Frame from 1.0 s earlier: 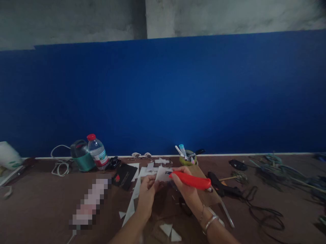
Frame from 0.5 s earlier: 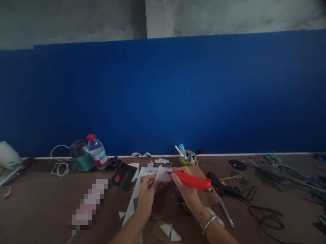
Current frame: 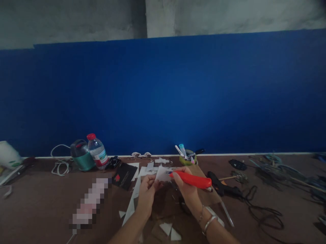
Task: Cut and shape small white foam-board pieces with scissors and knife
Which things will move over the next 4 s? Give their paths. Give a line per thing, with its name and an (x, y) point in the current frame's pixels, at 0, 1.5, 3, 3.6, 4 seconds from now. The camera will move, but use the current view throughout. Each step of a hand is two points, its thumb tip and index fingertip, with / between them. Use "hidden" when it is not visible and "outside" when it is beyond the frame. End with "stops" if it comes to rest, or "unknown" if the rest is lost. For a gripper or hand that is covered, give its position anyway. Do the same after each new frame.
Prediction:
red utility knife: (191, 180) (190, 179) (192, 175) (194, 169) hidden
right hand: (174, 173)/(176, 174) (174, 174)/(176, 174) (176, 171)/(178, 172) (178, 169)/(182, 171) unknown

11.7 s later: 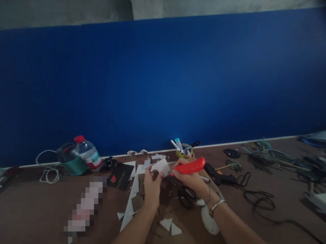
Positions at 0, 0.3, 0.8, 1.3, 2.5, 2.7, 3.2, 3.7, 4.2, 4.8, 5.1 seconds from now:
left hand: (162, 172)/(155, 164) (162, 172)/(157, 167) (161, 172)/(157, 167) (162, 171)/(156, 168) (165, 173)/(160, 172) (166, 173)/(161, 173) (163, 171)/(162, 168) (163, 171)/(161, 168) (163, 171)/(161, 169) (162, 171)/(160, 168) (161, 170)/(158, 166)
right hand: (174, 171)/(178, 171) (175, 168)/(178, 169) (177, 165)/(180, 167) (177, 162)/(179, 163) (173, 168)/(175, 168) (172, 167)/(175, 168) (173, 166)/(175, 167) (173, 166)/(176, 168) (173, 166)/(176, 167) (175, 165)/(177, 167) (177, 163)/(178, 167)

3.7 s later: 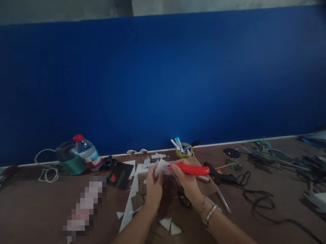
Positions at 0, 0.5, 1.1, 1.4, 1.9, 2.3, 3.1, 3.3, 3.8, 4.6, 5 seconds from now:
left hand: (163, 170)/(161, 167) (162, 171)/(160, 168) (162, 171)/(159, 167) (161, 169)/(158, 165) (158, 169)/(153, 162) (158, 170)/(153, 163) (160, 171)/(155, 166) (160, 171)/(155, 166) (160, 171)/(156, 166) (160, 171)/(155, 166) (159, 171)/(153, 163)
right hand: (173, 165)/(175, 167) (173, 165)/(175, 167) (175, 164)/(177, 167) (177, 162)/(178, 166) (172, 170)/(174, 171) stops

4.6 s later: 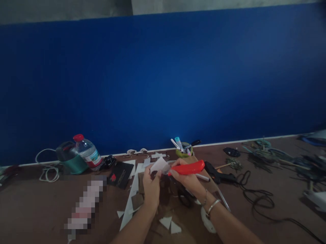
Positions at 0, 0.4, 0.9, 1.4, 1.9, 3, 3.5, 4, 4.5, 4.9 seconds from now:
red utility knife: (187, 169) (187, 169) (186, 170) (187, 168) (188, 168) (188, 167) (190, 166) (180, 176) (172, 192) (172, 192)
small white foam-board piece: (160, 165) (160, 165) (160, 165) (160, 165) (159, 164) (159, 164) (159, 165) (157, 163) (164, 165) (166, 168)
left hand: (160, 170)/(155, 165) (159, 170)/(153, 163) (160, 170)/(154, 164) (159, 170)/(154, 164) (160, 170)/(156, 167) (163, 171)/(159, 167) (163, 170)/(159, 168) (159, 169)/(156, 167) (164, 171)/(160, 167) (166, 172)/(166, 170)
right hand: (172, 170)/(174, 171) (172, 170)/(174, 170) (171, 171)/(174, 172) (173, 168)/(176, 170) (173, 168)/(176, 170) (174, 167)/(177, 169) (175, 166)/(178, 168) (174, 172)/(169, 165) (173, 164)/(172, 167) (172, 168)/(172, 172)

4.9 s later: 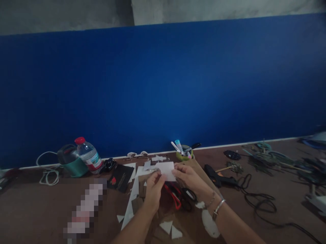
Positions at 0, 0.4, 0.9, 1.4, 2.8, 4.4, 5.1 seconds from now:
small white foam-board piece: (166, 171) (167, 172) (168, 176) (169, 177) (168, 178) (170, 179) (172, 176)
left hand: (166, 175)/(166, 173) (167, 175)/(168, 175) (169, 176)/(169, 173) (170, 178)/(171, 179) (170, 178)/(169, 174) (170, 178)/(170, 174) (167, 176)/(167, 178)

